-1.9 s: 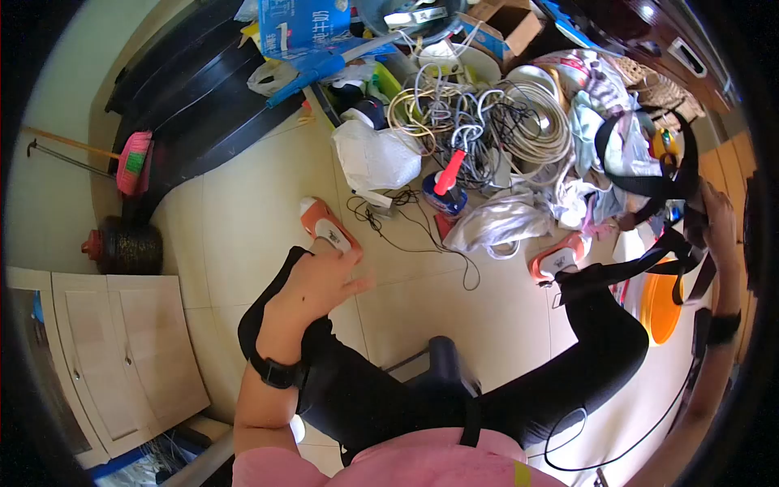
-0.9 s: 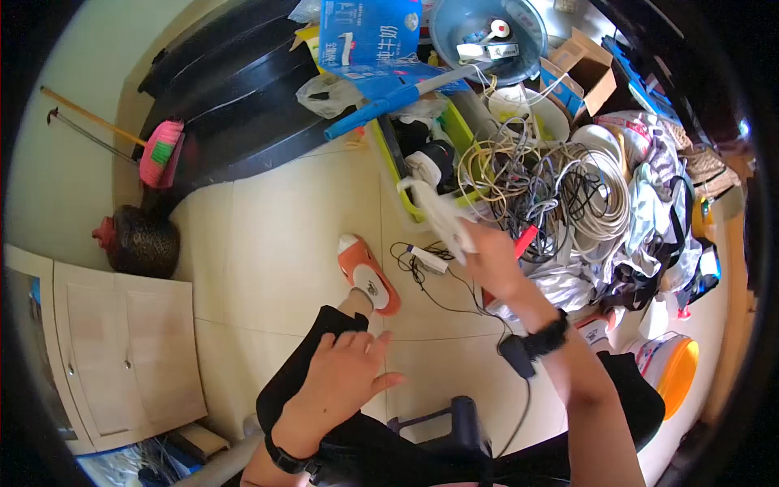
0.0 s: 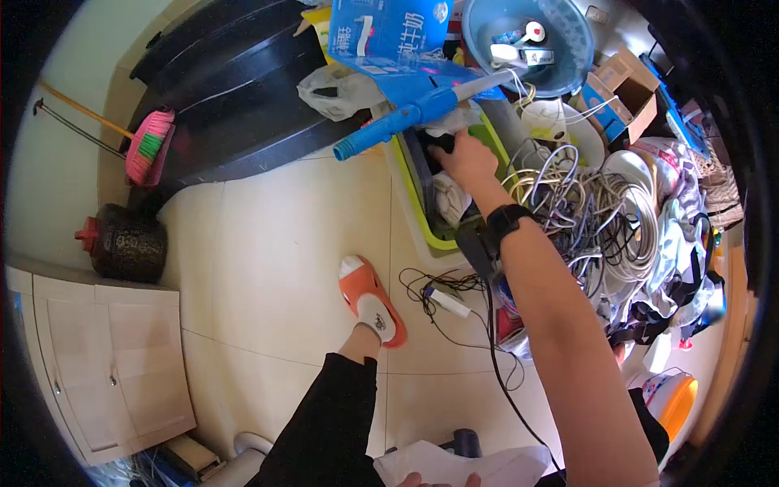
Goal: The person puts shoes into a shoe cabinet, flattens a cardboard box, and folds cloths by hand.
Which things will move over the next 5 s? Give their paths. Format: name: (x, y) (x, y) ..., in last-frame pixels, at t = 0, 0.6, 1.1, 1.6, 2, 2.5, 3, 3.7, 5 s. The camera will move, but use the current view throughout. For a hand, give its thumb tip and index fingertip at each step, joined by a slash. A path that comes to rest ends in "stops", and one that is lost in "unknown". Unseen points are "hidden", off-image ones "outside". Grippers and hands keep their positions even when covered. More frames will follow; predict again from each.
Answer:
white cloth bag: (463, 468) (485, 441) (475, 413) stops
black sneaker with white sole: (450, 192) (530, 123) hidden outside outside outside outside (513, 476) (461, 475)
black sneaker with white sole: (436, 146) (578, 243) hidden hidden hidden outside outside (589, 458) (517, 483)
left hand: outside/(470, 480) (434, 482)/(456, 460) (544, 477)/(537, 406) outside outside outside outside outside/(443, 473) outside
right hand: (436, 148)/(461, 133) (595, 124)/(596, 119) unknown

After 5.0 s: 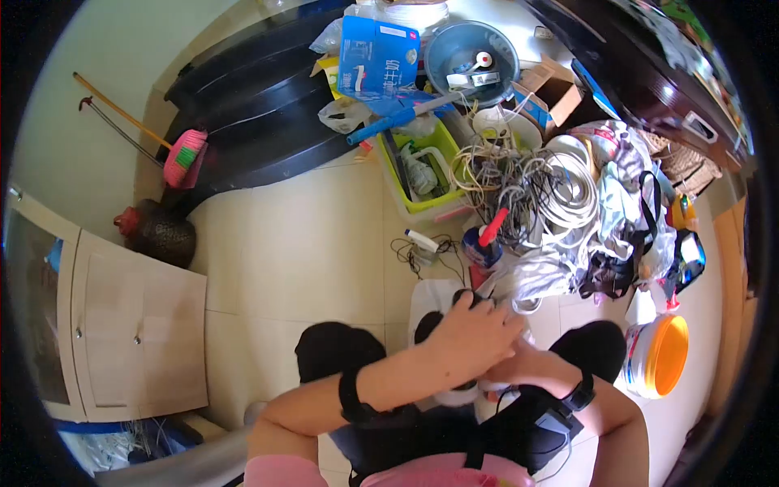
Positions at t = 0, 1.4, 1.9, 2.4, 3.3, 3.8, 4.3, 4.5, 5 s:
black sneaker with white sole: (441, 353) (127, 59) outside outside outside outside outside outside outside
black sneaker with white sole: (481, 335) (166, 16) outside outside outside outside outside outside outside
left hand: (503, 353)/(513, 319) (84, 316)/(97, 305) (118, 92)/(125, 100) (122, 23)/(120, 34) outside outside outside outside outside
right hand: (462, 374)/(459, 353) (107, 36)/(140, 31) outside outside outside outside outside outside outside

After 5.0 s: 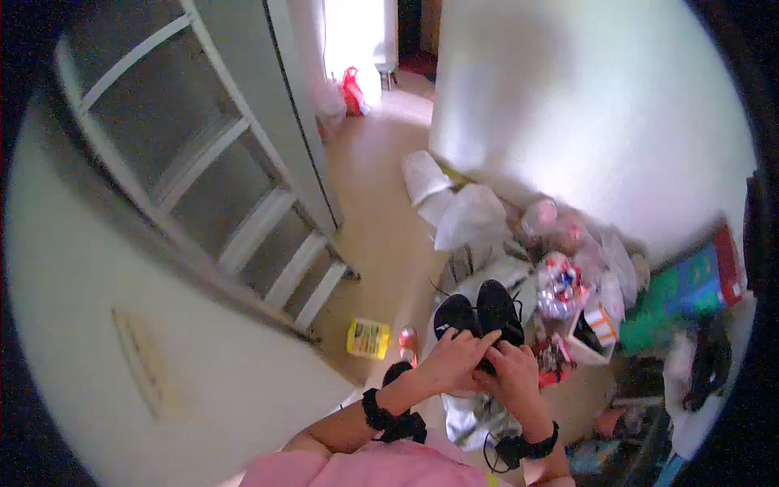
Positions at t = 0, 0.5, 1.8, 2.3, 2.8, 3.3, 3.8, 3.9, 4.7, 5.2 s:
black sneaker with white sole: (456, 329) (418, 157) (388, 29) (388, 22) (415, 10) hidden hidden hidden hidden hidden
black sneaker with white sole: (499, 321) (447, 182) (395, 47) (392, 37) (419, 23) (413, 25) (431, 25) (433, 24) outside outside
dark shoe cabinet door: hidden hidden hidden hidden (478, 16) (478, 16) (470, 19) (470, 20) (457, 5) (446, 1)
left hand: (481, 384)/(495, 330) (432, 171)/(440, 166) (390, 27)/(389, 32) (391, 21)/(388, 26) (415, 10)/(413, 12) (417, 14)/(414, 16) (428, 14)/(426, 16) (429, 14)/(428, 16) outside outside
right hand: (474, 374)/(484, 355) (431, 161)/(437, 155) (398, 23)/(400, 21) (417, 13)/(418, 12) (441, 14)/(443, 14) (460, 5)/(462, 6) (471, 12)/(472, 13) (469, 14)/(469, 15) (455, 2)/(457, 2) outside

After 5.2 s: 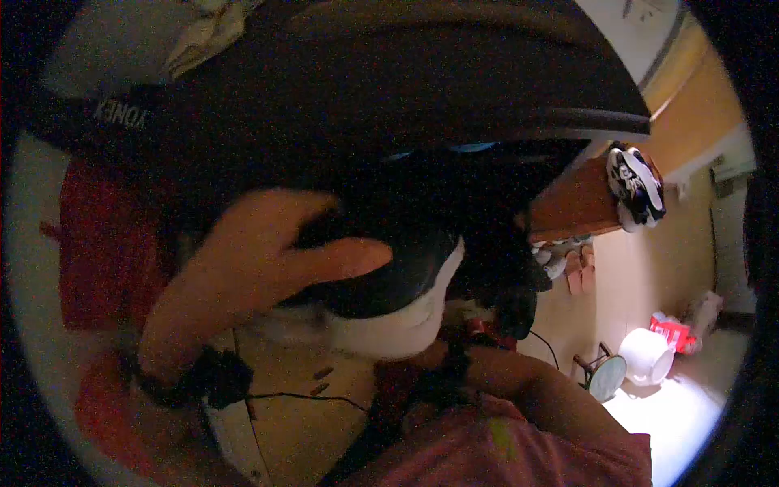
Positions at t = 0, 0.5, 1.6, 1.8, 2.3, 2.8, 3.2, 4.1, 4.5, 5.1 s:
black sneaker with white sole: (383, 280) (473, 255) (473, 255) (473, 255) (473, 255) (473, 255) (473, 255) hidden hidden hidden
dark shoe cabinet door: (469, 298) (472, 309) (672, 445) hidden hidden hidden hidden hidden hidden hidden
left hand: (367, 262)/(327, 229) (555, 374)/(571, 304) outside/(378, 440) unknown
right hand: (368, 293)/(361, 280) (529, 345)/(518, 329) unknown

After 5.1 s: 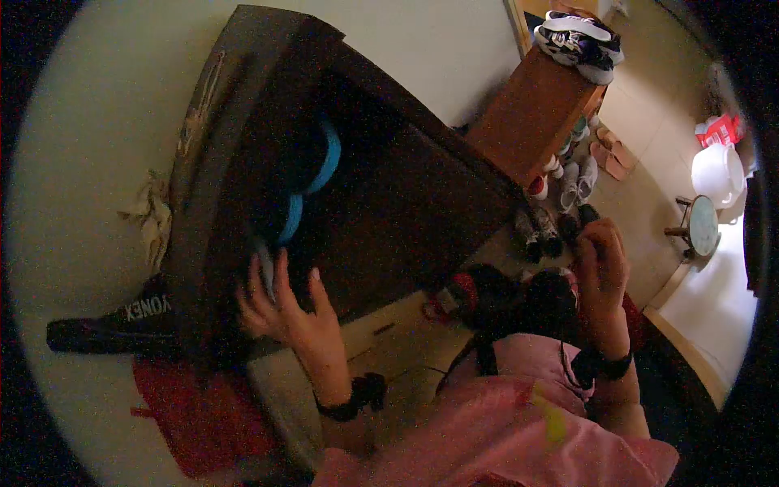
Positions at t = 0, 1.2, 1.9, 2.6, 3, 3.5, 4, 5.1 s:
dark shoe cabinet door: (389, 225) (463, 276) hidden hidden hidden hidden hidden hidden
left hand: (307, 272)/(281, 253) (582, 390)/(579, 381) (641, 277)/(636, 276) (687, 60)/(683, 62) (676, 53)/(673, 55) unknown

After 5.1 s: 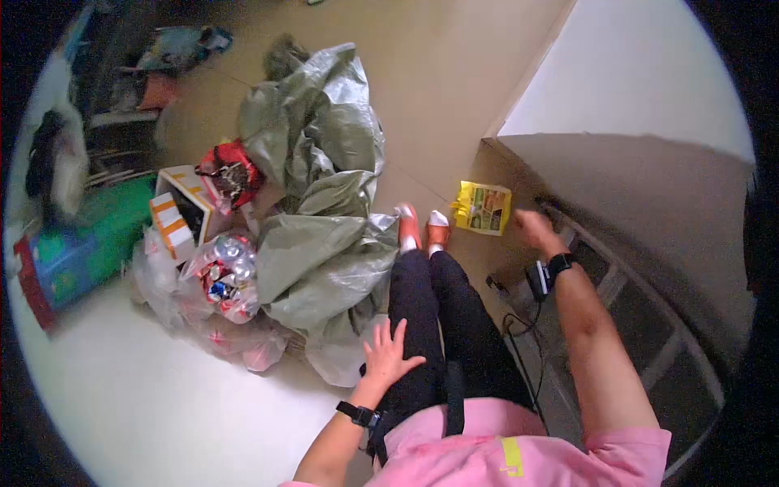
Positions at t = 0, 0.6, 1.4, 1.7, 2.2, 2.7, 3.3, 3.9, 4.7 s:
yellow printed tote bag: (482, 208) (470, 203) outside hidden hidden hidden hidden hidden hidden
left hand: (418, 355)/(398, 316) (415, 270)/(390, 234) outside outside unknown
right hand: (517, 225)/(519, 222) (477, 199)/(476, 195) outside outside unknown

